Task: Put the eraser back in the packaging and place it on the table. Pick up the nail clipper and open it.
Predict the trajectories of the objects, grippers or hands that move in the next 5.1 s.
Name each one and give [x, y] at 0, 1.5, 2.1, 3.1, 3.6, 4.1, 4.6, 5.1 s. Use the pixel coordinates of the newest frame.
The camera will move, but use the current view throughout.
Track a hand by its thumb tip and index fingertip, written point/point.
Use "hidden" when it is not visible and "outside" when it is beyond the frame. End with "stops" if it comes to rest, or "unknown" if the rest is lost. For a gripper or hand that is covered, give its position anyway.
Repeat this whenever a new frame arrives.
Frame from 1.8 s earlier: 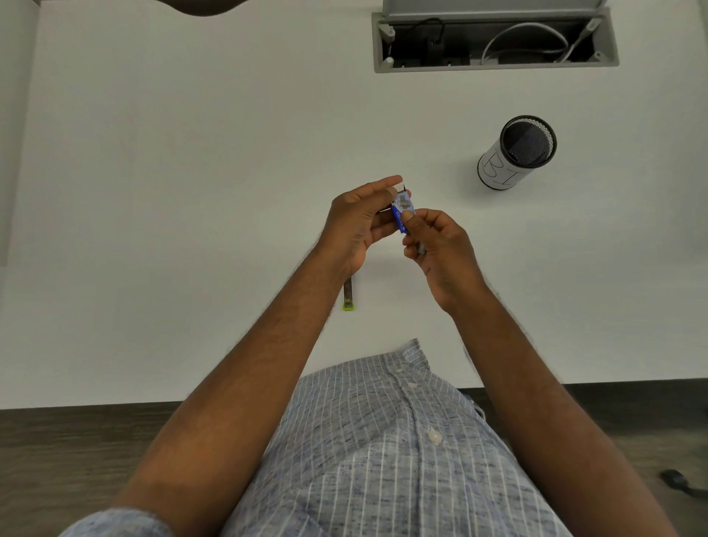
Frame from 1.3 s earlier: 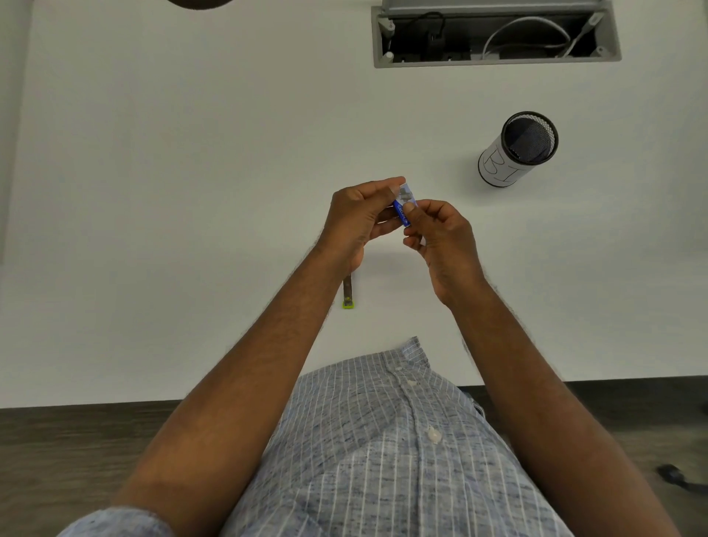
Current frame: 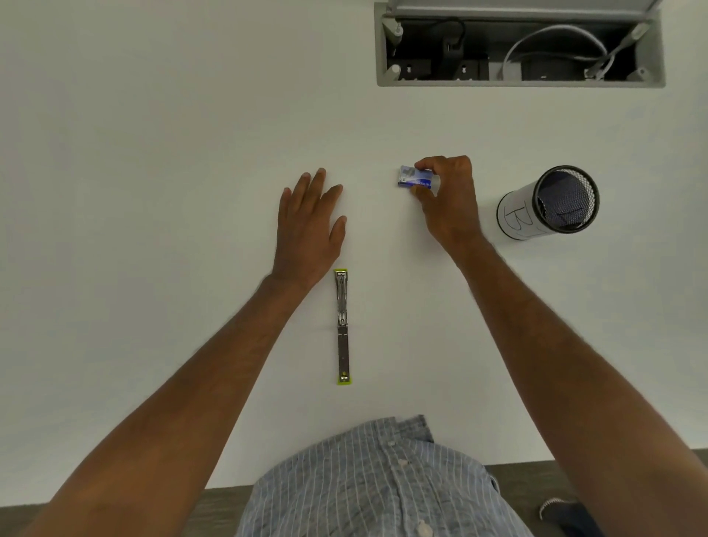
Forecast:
small blue staple box: [416, 178] [424, 208] stops
metal stapler with green tips: [343, 327] [355, 302] [368, 302] [379, 309] [384, 308] [388, 313] [390, 316] [385, 309]
strip of staples: hidden hidden hidden [433, 325] [418, 319] [412, 321] [405, 323] [400, 326]
left hand: [336, 218]/[332, 190] [345, 306]/[362, 307] [377, 314]/[400, 320] [388, 318]/[414, 328] [390, 313]/[414, 326] [394, 322]/[420, 341] [397, 325]/[422, 348] [388, 316]/[410, 328]
right hand: [424, 187]/[423, 168] [367, 323]/[361, 319] [423, 341]/[428, 308] [423, 339]/[433, 311] [410, 330]/[417, 308] [407, 328]/[404, 317] [409, 329]/[405, 310] [423, 350]/[397, 331]

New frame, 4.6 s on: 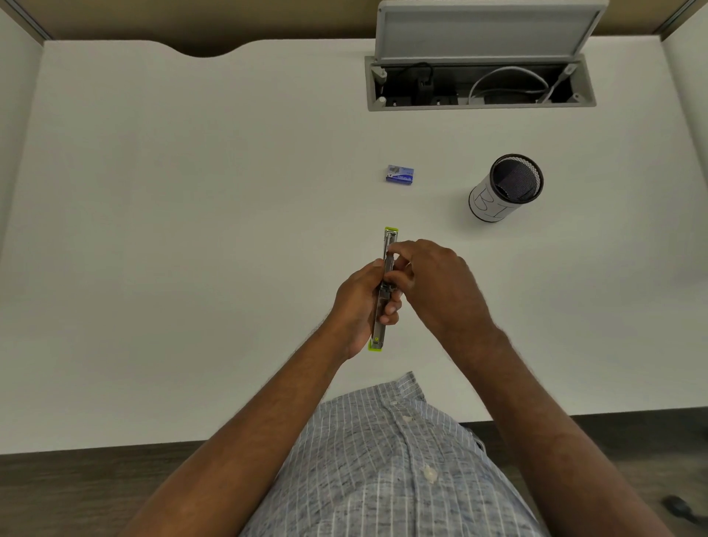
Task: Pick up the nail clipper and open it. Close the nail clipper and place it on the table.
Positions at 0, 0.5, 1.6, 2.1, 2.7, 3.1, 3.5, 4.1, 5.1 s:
metal stapler with green tips: [384, 289] [381, 286] [382, 287] [383, 288] [379, 278] [405, 259] [412, 258] [427, 246] [386, 263]
left hand: [384, 266]/[403, 278] [377, 261]/[395, 272] [377, 262]/[398, 274] [379, 263]/[400, 271] [376, 249]/[398, 259] [398, 262]/[422, 272] [401, 261]/[427, 268] [375, 251]/[388, 258] [349, 255]/[338, 225]
right hand: [392, 264]/[389, 253] [402, 274]/[383, 266] [395, 263]/[394, 257] [392, 267]/[391, 249] [379, 327]/[391, 243] [402, 249]/[402, 223] [420, 231]/[404, 224] [442, 216]/[408, 216] [389, 274]/[386, 248]

